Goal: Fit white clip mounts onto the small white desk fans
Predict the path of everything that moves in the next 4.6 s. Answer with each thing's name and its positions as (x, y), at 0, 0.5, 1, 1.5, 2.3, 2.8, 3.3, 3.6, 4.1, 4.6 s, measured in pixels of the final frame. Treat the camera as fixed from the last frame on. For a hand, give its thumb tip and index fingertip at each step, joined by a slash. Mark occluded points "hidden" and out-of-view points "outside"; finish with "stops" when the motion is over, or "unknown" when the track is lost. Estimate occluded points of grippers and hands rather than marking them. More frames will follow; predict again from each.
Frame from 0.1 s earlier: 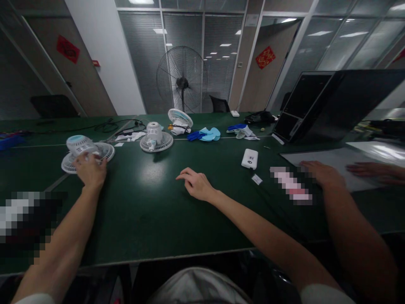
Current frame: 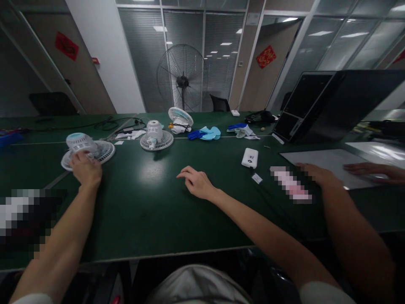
small white desk fan with teal label: (85, 150) (85, 150) (88, 154) (130, 165) (190, 163) stops
white plastic clip mount: hidden hidden (118, 159) (153, 178) (180, 201) (180, 200) (173, 223) (172, 228) (173, 179) (176, 178)
left hand: (99, 160)/(89, 153) (100, 159)/(93, 153) (99, 157)/(94, 154) (138, 172)/(136, 173) (183, 176)/(186, 173) (177, 194)/(184, 192) (178, 209)/(192, 213) (182, 215)/(176, 202) (176, 183)/(174, 171) unknown
right hand: (188, 180)/(178, 178) (187, 180)/(179, 179) (187, 181)/(179, 179) (183, 181)/(178, 174) (186, 199)/(186, 195) (198, 177)/(196, 178) (195, 177)/(194, 176) (195, 177)/(194, 177) (193, 180)/(193, 175) (191, 182)/(192, 176)

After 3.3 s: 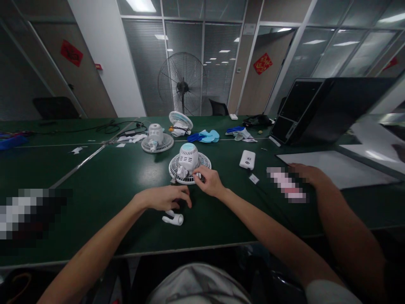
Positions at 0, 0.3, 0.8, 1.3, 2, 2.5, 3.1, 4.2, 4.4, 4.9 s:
white plastic clip mount: (174, 219) (173, 224) (174, 177) (177, 176) (181, 175) (181, 174) (182, 175) stops
left hand: (178, 205)/(192, 209) (182, 211)/(177, 200) (177, 181)/(174, 170) unknown
right hand: (195, 176)/(193, 176) (195, 176)/(194, 176) (193, 178)/(192, 174) (191, 180)/(192, 175) (191, 181)/(191, 174) (191, 176)/(190, 171) (189, 177)/(187, 171) (192, 177)/(184, 171) (191, 174)/(186, 168) (189, 178)/(188, 173)

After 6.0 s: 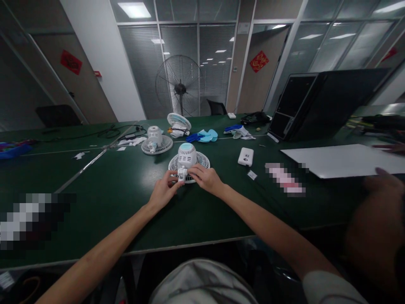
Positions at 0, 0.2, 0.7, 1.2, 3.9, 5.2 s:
left hand: (183, 182)/(179, 175) (183, 182)/(179, 175) (183, 182)/(179, 174) (184, 183)/(180, 175) (173, 175)/(169, 169) (181, 183)/(178, 174)

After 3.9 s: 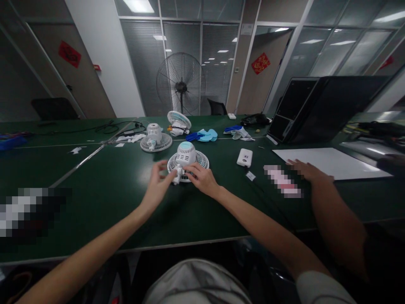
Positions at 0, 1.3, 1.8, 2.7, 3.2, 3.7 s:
left hand: (172, 174)/(168, 167) (180, 181)/(177, 173) stops
right hand: (187, 175)/(183, 169) (185, 175)/(186, 176) stops

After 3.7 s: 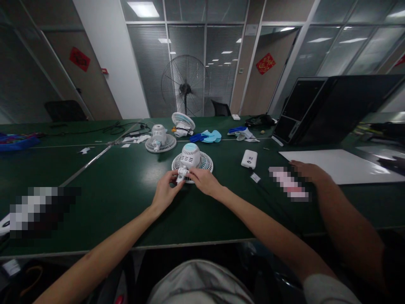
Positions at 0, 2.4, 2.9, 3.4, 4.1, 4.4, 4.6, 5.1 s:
small white desk fan with teal label: (192, 162) (108, 148) stops
white plastic clip mount: (156, 147) (156, 147) (156, 147) hidden hidden hidden hidden (171, 153)
white plastic clip mount: (182, 175) (92, 158) stops
right hand: (187, 174)/(188, 178) (189, 176)/(189, 188) stops

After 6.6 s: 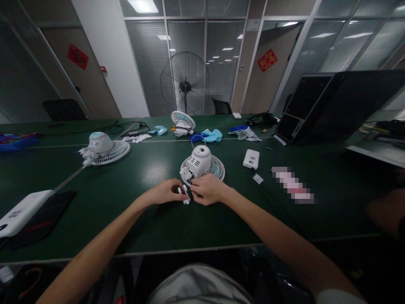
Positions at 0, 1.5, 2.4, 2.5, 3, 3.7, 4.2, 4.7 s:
white plastic clip mount: (184, 195) (184, 176) (186, 178) (185, 178) (186, 179) stops
left hand: (188, 197)/(185, 194) (185, 178)/(184, 176) (187, 181)/(184, 178) (186, 181)/(184, 178) (186, 180)/(185, 177) (187, 181)/(186, 176) (187, 181)/(184, 176) (189, 184)/(183, 178)
right hand: (195, 194)/(196, 193) (192, 182)/(193, 174) (193, 181)/(189, 174) (194, 181)/(188, 176) (195, 181)/(187, 178) (195, 179)/(189, 175) (196, 179)/(190, 174) (193, 176)/(194, 177)

